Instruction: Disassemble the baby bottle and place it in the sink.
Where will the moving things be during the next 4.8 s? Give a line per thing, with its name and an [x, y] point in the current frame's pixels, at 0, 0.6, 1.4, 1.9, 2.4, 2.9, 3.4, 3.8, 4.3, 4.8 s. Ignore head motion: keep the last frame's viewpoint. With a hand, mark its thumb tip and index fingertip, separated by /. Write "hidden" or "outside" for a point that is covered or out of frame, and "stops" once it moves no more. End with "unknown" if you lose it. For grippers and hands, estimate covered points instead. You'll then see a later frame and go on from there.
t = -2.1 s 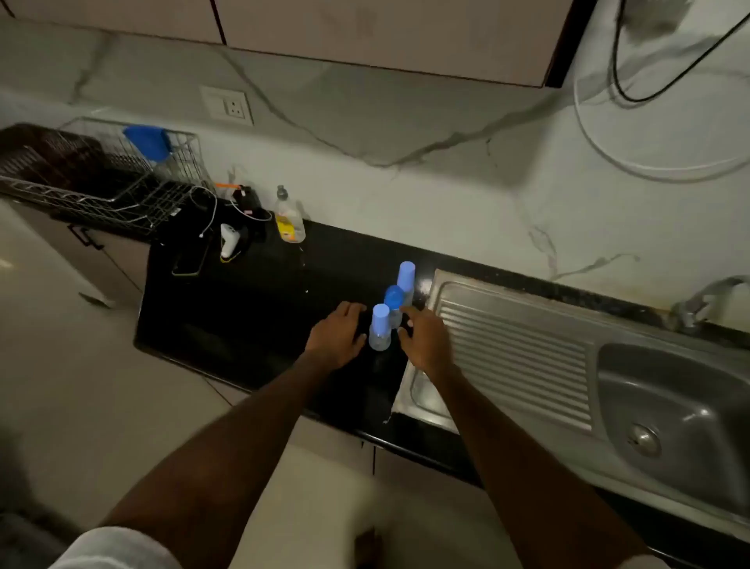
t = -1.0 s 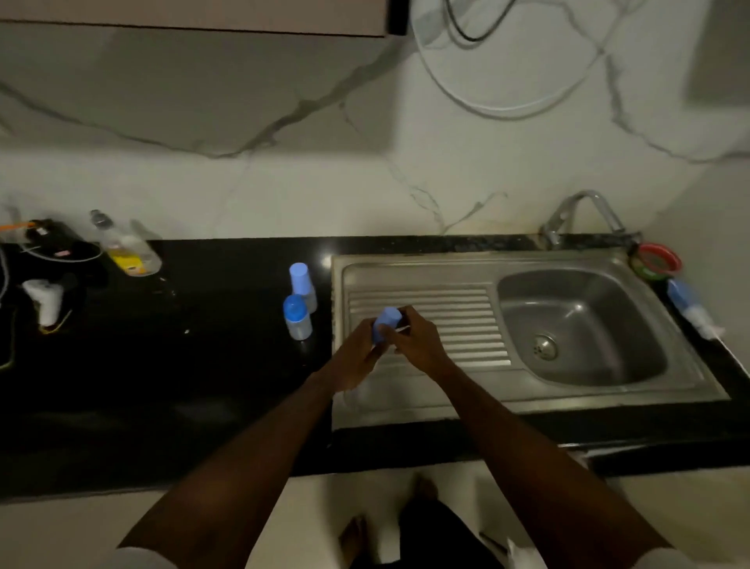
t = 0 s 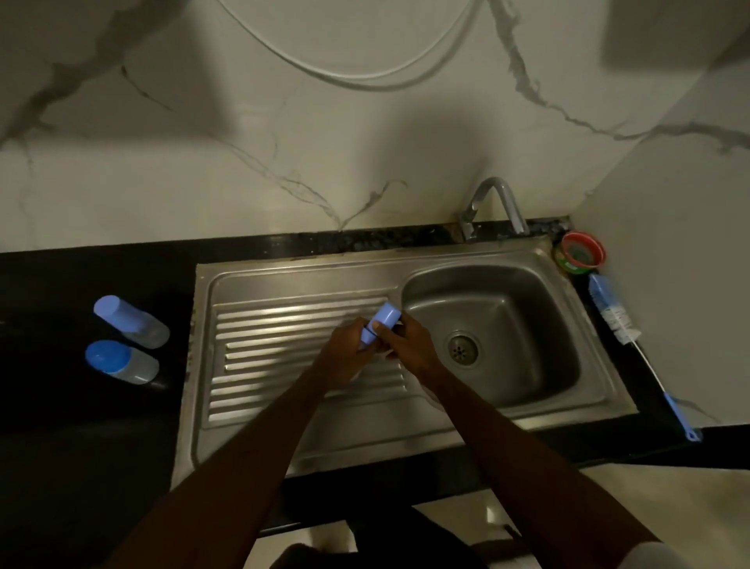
clear baby bottle with colorful print: [366, 345] [420, 385] hidden hidden hidden [480, 348] [521, 353] stops
light blue bottle cap: [386, 317] [457, 353] [472, 351] stops
light blue screw ring: [369, 334] [424, 372] [460, 331] [460, 328] [466, 326] [471, 324] [498, 333] stops
clear bottle nipple: hidden hidden [465, 322] [465, 319] [471, 317] [476, 315] [487, 331] [489, 332] stops
left hand: [383, 339]/[374, 330] [445, 383]/[432, 363] [474, 340]/[456, 330] [466, 335]/[454, 317] [476, 334]/[460, 324] [480, 329]/[468, 324] [501, 341]/[496, 326] [504, 323]/[493, 331] [509, 326]/[488, 332] [499, 345]/[506, 326]
right hand: [375, 325]/[382, 317] [447, 361]/[452, 351] [470, 361]/[474, 344] [471, 346]/[474, 340] [478, 346]/[482, 337] [490, 319]/[481, 321] [490, 346]/[486, 331] [493, 343]/[494, 339] [492, 353]/[492, 343] [492, 346]/[495, 333]

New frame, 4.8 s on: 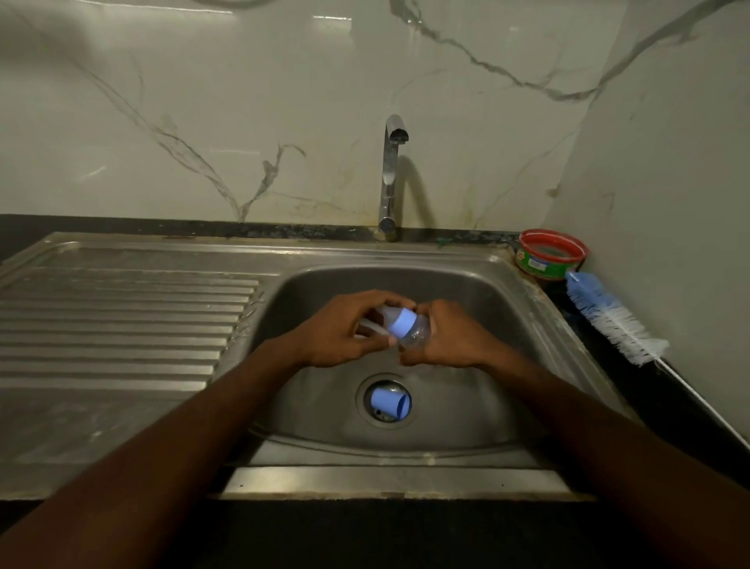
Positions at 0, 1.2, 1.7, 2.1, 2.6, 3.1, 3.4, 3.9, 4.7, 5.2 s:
clear baby bottle with colorful print: [418, 332] [420, 387] stops
light blue screw ring: [403, 323] [374, 339] [381, 309] [387, 294] [388, 292] [396, 299] [386, 290] [384, 296] [389, 296] [381, 306]
clear bottle nipple: [387, 316] [384, 338] [388, 309] [398, 295] [391, 293] [397, 302] [392, 291] [387, 299] [384, 315] [383, 325]
left hand: [395, 338]/[408, 307] [376, 355]/[376, 327] [385, 321]/[390, 290] [394, 302]/[387, 292] [384, 293]/[388, 286] [397, 298]/[397, 294] [392, 285]/[384, 294] [386, 295]/[383, 295] [393, 297]/[388, 295] [387, 306]/[389, 300]
right hand: [400, 357]/[406, 336] [405, 398]/[410, 369] [389, 306]/[390, 298] [396, 292]/[406, 293] [396, 294]/[398, 286] [394, 295]/[404, 295] [395, 289]/[396, 287] [387, 297]/[392, 293] [388, 300]/[396, 291] [388, 305]/[393, 294]

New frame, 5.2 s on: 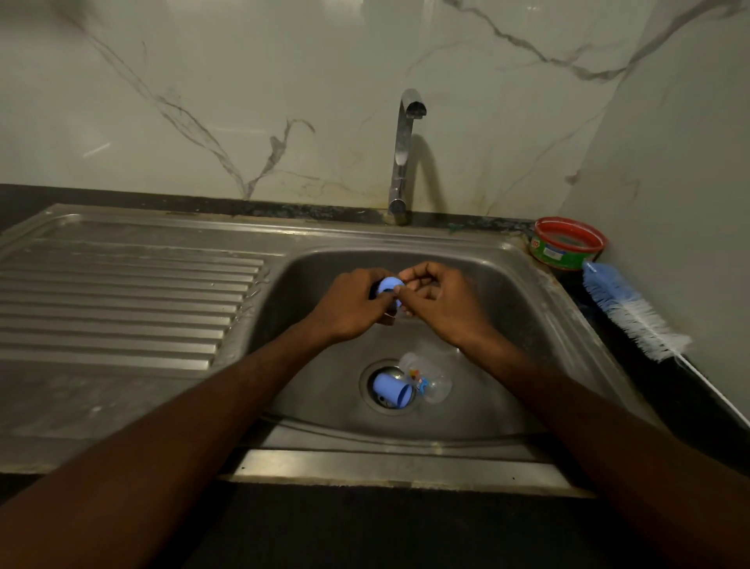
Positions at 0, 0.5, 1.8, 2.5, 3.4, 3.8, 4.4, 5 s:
light blue screw ring: [390, 290] [409, 286] [382, 348] stops
clear bottle nipple: [391, 310] [393, 288] hidden hidden hidden hidden hidden hidden
clear baby bottle body: hidden hidden hidden outside outside outside [112, 236] [367, 275]
dark blue domed cap: hidden hidden hidden outside outside outside [104, 188] [381, 246]
left hand: [396, 290]/[398, 284] [395, 278]/[402, 275] [375, 300]/[361, 314] [317, 291]/[311, 285] outside outside [126, 218]/[129, 205] [382, 263]/[374, 259]
right hand: [398, 289]/[403, 278] [416, 278]/[412, 271] [403, 301]/[409, 287] [323, 287]/[335, 261] outside outside [81, 204]/[124, 166] [362, 249]/[385, 234]

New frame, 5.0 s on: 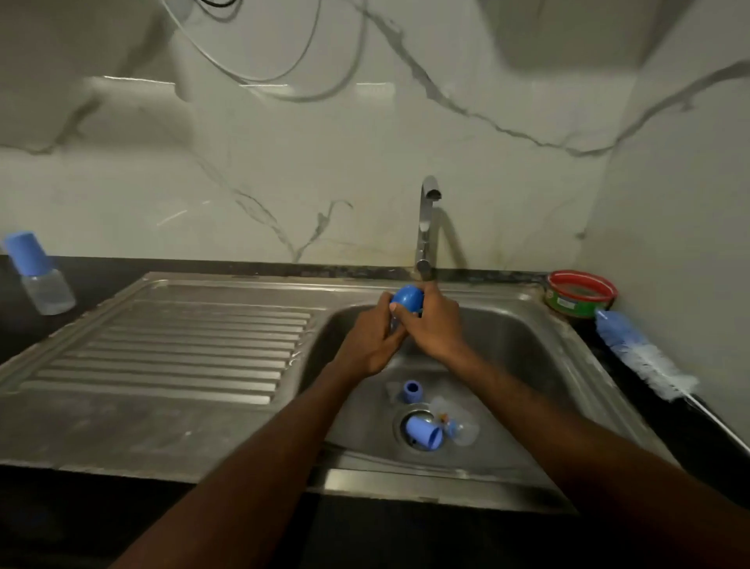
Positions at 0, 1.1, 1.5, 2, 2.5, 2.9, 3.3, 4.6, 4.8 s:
clear baby bottle body: [397, 325] [395, 339] [412, 346] [434, 355] [427, 351] [440, 343] [436, 345] [406, 411] [406, 411]
dark blue domed cap: [408, 300] [444, 301] [444, 374] [443, 394] stops
sky blue screw ring: hidden [404, 329] [400, 336] [423, 336] [419, 335] [415, 335] [410, 342] [424, 349] [423, 345]
clear bottle nipple: hidden [415, 321] [412, 328] [409, 326] [405, 332] [401, 337] [398, 342] [422, 339] [424, 339]
left hand: [410, 315]/[402, 311] [421, 332]/[403, 312] [413, 343]/[399, 332] [424, 338]/[424, 312] [402, 317]/[396, 330] [422, 332]/[418, 319] [414, 322]/[407, 330] [420, 341]/[419, 330] [415, 343]/[418, 336]
right hand: [393, 303]/[411, 290] [427, 303]/[448, 290] [435, 371]/[448, 342] [427, 366]/[427, 343] [415, 370]/[419, 338] [426, 363]/[434, 330] [426, 369]/[429, 331] [430, 335]/[426, 335] [428, 335]/[426, 336]

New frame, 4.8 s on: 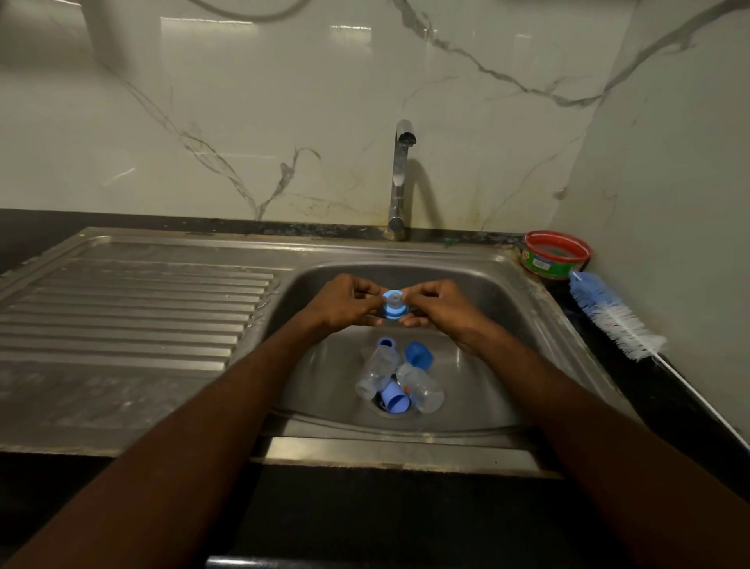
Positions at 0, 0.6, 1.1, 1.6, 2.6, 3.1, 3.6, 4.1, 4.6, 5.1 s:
sky blue screw ring: [394, 306] [403, 305] [397, 295] [396, 299] [410, 357] stops
clear bottle nipple: [395, 300] [402, 315] [398, 317] [393, 318] hidden hidden hidden hidden hidden hidden
left hand: [386, 305]/[389, 298] [400, 311]/[398, 300] [399, 296]/[389, 285] [403, 299]/[400, 292] [378, 307]/[365, 304] [363, 321]/[354, 319] [213, 276]/[211, 274] outside outside outside
right hand: [400, 296]/[398, 297] [401, 308]/[410, 303] [398, 307]/[404, 291] [400, 298]/[407, 293] [412, 321]/[426, 330] [412, 319]/[415, 324] [269, 303]/[271, 284] outside outside outside

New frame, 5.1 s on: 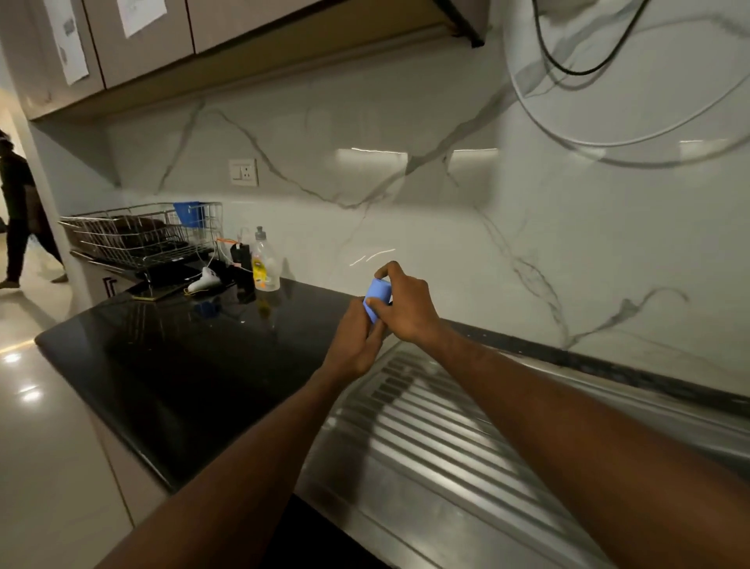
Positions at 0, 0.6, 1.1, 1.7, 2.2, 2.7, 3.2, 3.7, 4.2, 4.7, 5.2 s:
light blue bottle cap: [377, 298] [568, 349] outside hidden hidden hidden hidden hidden hidden hidden hidden
left hand: [387, 308]/[393, 300] [540, 353]/[510, 344] outside outside outside outside outside outside outside outside outside
right hand: [367, 299]/[379, 278] [513, 332]/[528, 307] outside outside outside outside outside outside outside outside outside

